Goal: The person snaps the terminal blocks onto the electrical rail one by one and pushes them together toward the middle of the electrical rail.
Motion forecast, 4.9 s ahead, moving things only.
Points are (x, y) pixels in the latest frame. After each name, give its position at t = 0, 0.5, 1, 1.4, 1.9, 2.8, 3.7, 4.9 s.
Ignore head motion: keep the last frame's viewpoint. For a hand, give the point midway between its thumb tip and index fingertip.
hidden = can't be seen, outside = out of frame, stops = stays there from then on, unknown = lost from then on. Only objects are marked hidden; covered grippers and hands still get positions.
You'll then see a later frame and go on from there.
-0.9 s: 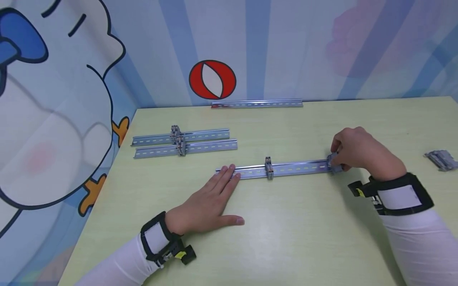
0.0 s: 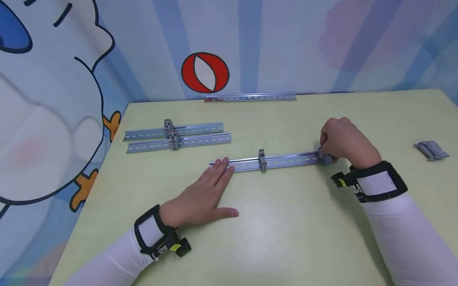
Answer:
gray terminal block: (325, 156) (324, 156) (323, 159) (322, 156) (316, 155) (287, 158) (277, 160) (267, 161)
right hand: (315, 151) (315, 147) (312, 152) (314, 149) (308, 151) (281, 155) (274, 156) (274, 153)

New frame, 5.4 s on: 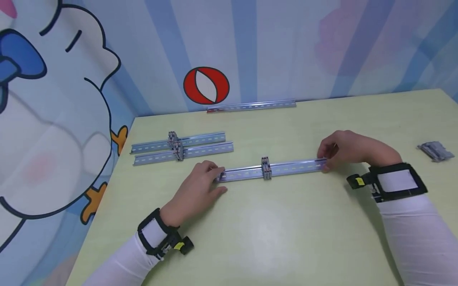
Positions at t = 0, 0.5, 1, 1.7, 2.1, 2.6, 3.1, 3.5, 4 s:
slotted metal rail with terminal blocks: (272, 170) (261, 178) (229, 177) (178, 174) (179, 169) stops
gray terminal block: (268, 168) (260, 176) (225, 176) (173, 172) (173, 166) (175, 166) (174, 167) hidden hidden
left hand: (226, 175) (216, 185) (187, 187) (141, 182) (139, 174) (141, 173) (169, 148) (207, 124) (214, 115)
right hand: (313, 165) (305, 167) (274, 159) (229, 162) (227, 159) (228, 159) (236, 146) (275, 119) (291, 109)

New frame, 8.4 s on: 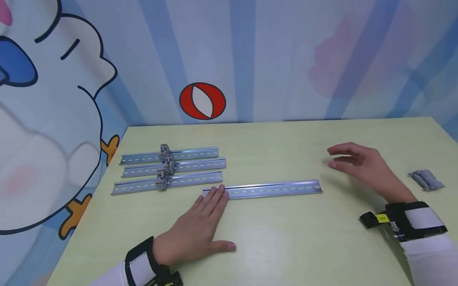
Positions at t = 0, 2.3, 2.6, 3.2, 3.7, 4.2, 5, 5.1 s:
gray terminal block: (421, 178) (409, 172) (388, 167) (329, 180) (321, 185) (318, 180) (316, 179) (314, 176)
right hand: (322, 158) (392, 166) (373, 164) (320, 178) (312, 182) (312, 176) stops

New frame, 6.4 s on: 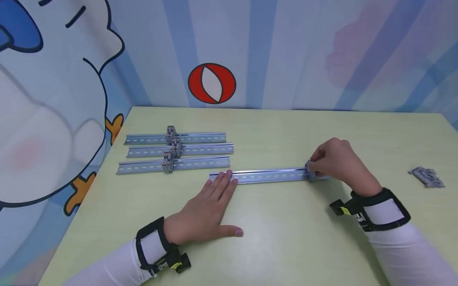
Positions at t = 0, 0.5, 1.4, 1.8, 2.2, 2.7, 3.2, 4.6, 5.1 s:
gray terminal block: (311, 171) (293, 171) (271, 172) (265, 173) stops
gray terminal block: (425, 176) (425, 176) (425, 176) (425, 176) (425, 176) (425, 176) (425, 176) hidden (415, 169)
right hand: (304, 164) (288, 165) (267, 166) (261, 166) (260, 164) (303, 142) (386, 128) unknown

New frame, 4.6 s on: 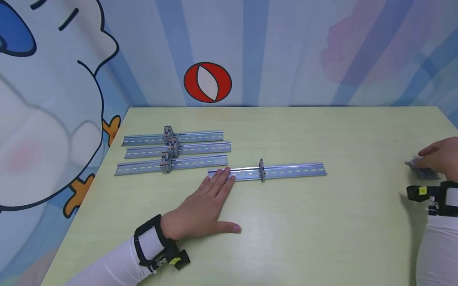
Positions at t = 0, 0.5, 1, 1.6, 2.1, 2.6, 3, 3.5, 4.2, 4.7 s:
gray terminal block: hidden (410, 163) (403, 154) (373, 148) (334, 162) (323, 167) (320, 166) (322, 166) (317, 166) (308, 166)

